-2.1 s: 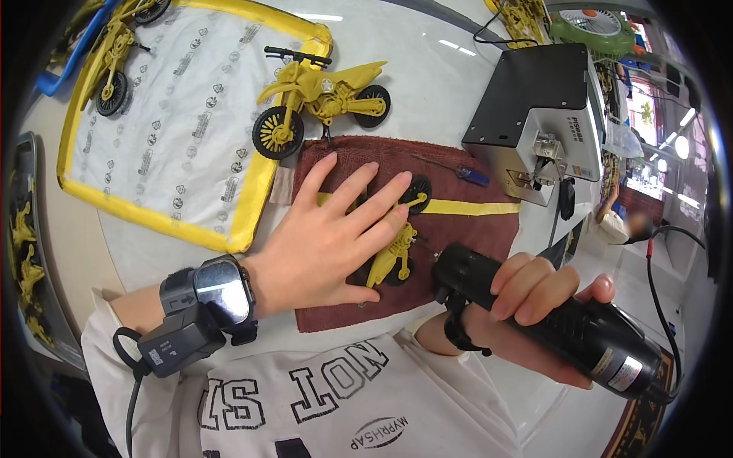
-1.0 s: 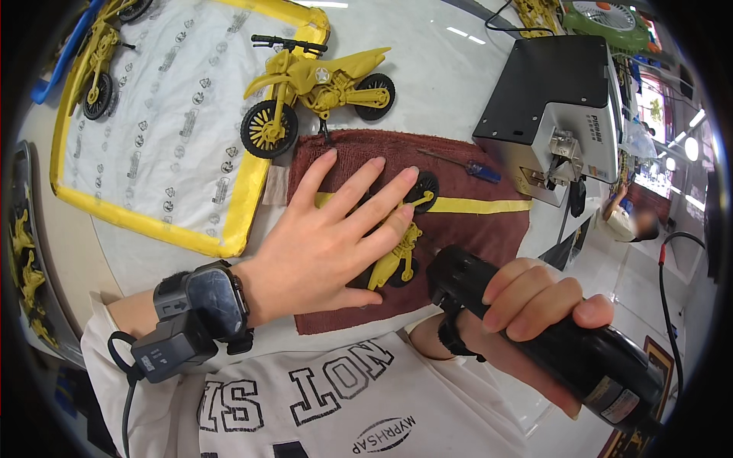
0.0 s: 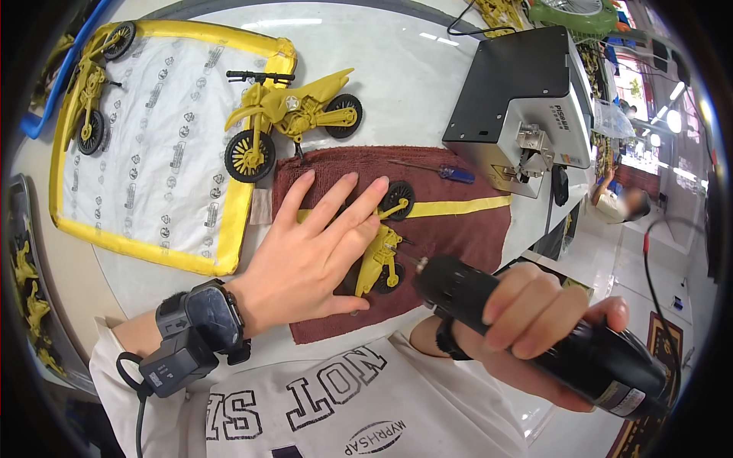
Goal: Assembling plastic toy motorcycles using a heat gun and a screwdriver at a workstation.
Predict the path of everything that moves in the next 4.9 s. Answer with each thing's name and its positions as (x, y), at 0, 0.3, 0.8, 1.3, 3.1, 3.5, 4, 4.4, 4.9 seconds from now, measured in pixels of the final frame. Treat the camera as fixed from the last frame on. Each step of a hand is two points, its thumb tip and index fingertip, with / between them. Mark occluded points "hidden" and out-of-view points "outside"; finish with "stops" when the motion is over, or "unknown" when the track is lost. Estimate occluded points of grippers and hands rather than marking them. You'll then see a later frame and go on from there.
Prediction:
black electric screwdriver: (541, 330) (525, 316) (530, 321) (625, 217) (543, 264) (542, 258) (549, 277) (625, 211) (533, 368)
right hand: (578, 422)/(624, 303) (560, 423)/(603, 302) (560, 422)/(593, 310) (665, 280)/(653, 182) (595, 363)/(613, 218) (595, 357)/(605, 208) (606, 399)/(644, 278) (667, 279)/(648, 172) (548, 440)/(570, 360)

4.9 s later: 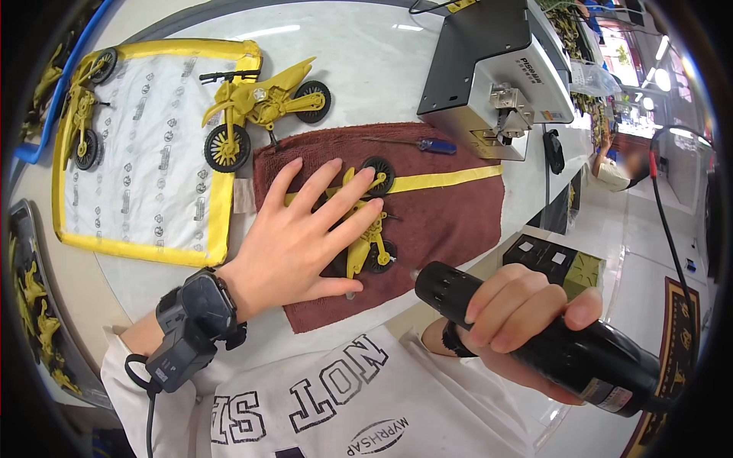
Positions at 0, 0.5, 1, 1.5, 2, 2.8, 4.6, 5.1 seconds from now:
black electric screwdriver: (538, 332) (520, 331) (596, 281) (561, 298) (493, 366) (552, 218) (552, 235) (546, 244)
yellow toy motorcycle: (82, 106) (82, 106) (82, 106) (82, 106) (82, 106) (82, 106) (302, 251) (371, 217)
right hand: (566, 415)/(578, 317) (532, 406)/(526, 304) (632, 367)/(646, 248) (622, 359)/(618, 271) (510, 433)/(497, 351) (590, 250)/(564, 183) (573, 268)/(556, 188) (573, 279)/(562, 192)

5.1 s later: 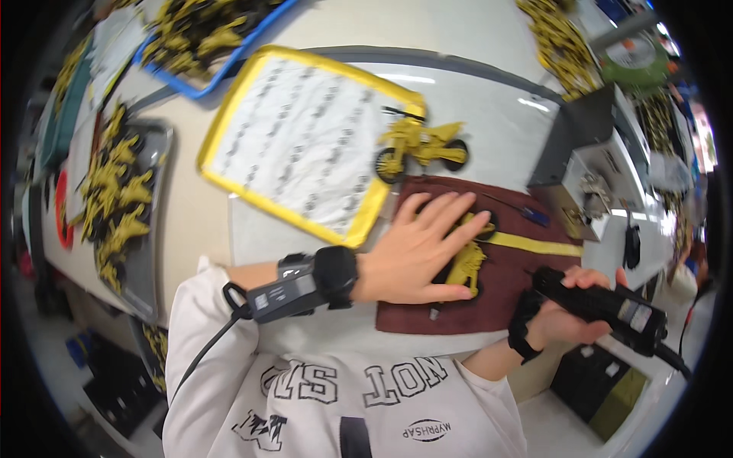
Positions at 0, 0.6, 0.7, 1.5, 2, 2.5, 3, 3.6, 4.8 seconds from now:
black electric screwdriver: (598, 307) (601, 284) (605, 286) (598, 313) (675, 226) (598, 320) (582, 285) (667, 251) (604, 251)
right hand: (611, 337)/(620, 267) (619, 302)/(618, 243) (622, 305)/(620, 248) (607, 357)/(619, 278) (701, 265)/(683, 191) (624, 392)/(649, 276) (578, 385)/(582, 231) (691, 304)/(683, 218) (625, 345)/(618, 200)

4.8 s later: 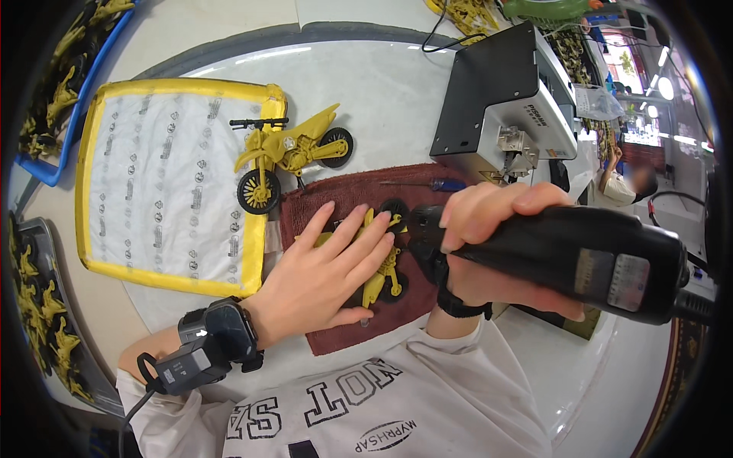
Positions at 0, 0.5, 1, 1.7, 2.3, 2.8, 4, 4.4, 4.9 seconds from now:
black electric screwdriver: (547, 252) (619, 197) (532, 351) (525, 307) (617, 212) (512, 375) (618, 187) (535, 360) (521, 348)
right hand: (585, 343)/(563, 193) (663, 253)/(633, 152) (556, 423)/(572, 328) (540, 390)/(527, 268) (663, 268)/(632, 163) (530, 431)/(540, 364) (662, 246)/(630, 141) (558, 414)/(596, 321) (540, 405)/(533, 317)

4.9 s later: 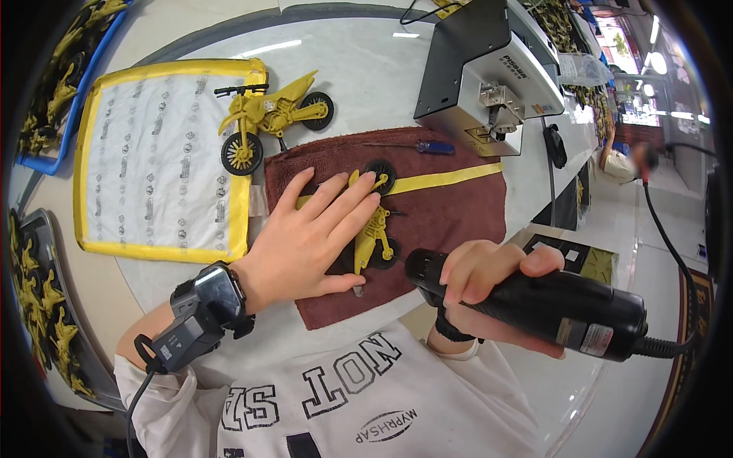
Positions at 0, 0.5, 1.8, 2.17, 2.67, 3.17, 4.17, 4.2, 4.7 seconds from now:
black electric screwdriver: (527, 298) (522, 292) (549, 223) (549, 220) (552, 216) (623, 155) (524, 246) (522, 245) (573, 270)
yellow toy motorcycle: (273, 114) (273, 114) (292, 88) (361, 244) (358, 218) (362, 223) (368, 218) (368, 218) (377, 219)
left hand: (355, 278)/(374, 196) (356, 275)/(369, 194) (272, 108)/(295, 61) (344, 268)/(384, 215) (369, 272)/(366, 182) (377, 301)/(386, 232) (359, 281)/(374, 226) (359, 281)/(373, 226) (365, 280)/(376, 229)
right hand: (555, 368)/(535, 258) (541, 365)/(535, 266) (585, 256)/(561, 184) (586, 256)/(560, 180) (592, 249)/(563, 176) (676, 234)/(643, 110) (580, 363)/(561, 174) (577, 358)/(552, 170) (625, 372)/(639, 224)

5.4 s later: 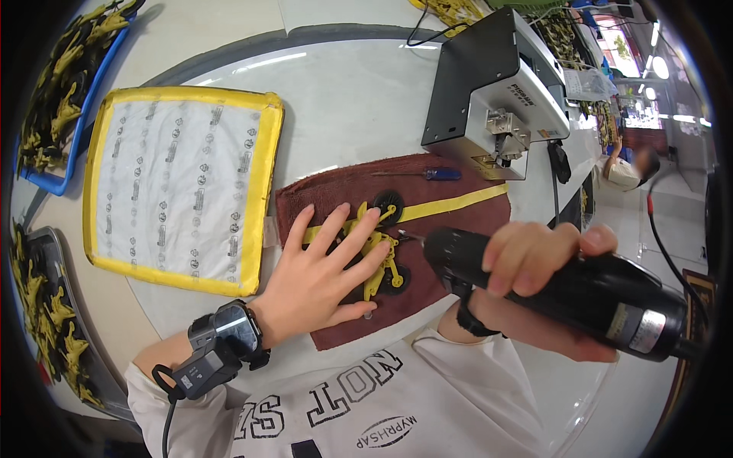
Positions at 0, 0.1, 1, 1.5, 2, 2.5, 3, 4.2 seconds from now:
black electric screwdriver: (555, 286) (553, 266) (628, 222) (540, 325) (532, 290) (527, 295) (613, 167) (511, 368)
right hand: (601, 382)/(600, 228) (609, 358)/(592, 194) (669, 313)/(670, 183) (585, 401)/(586, 281) (579, 373)/(565, 242) (548, 379)/(525, 263) (669, 223)/(624, 123) (587, 380)/(579, 300)

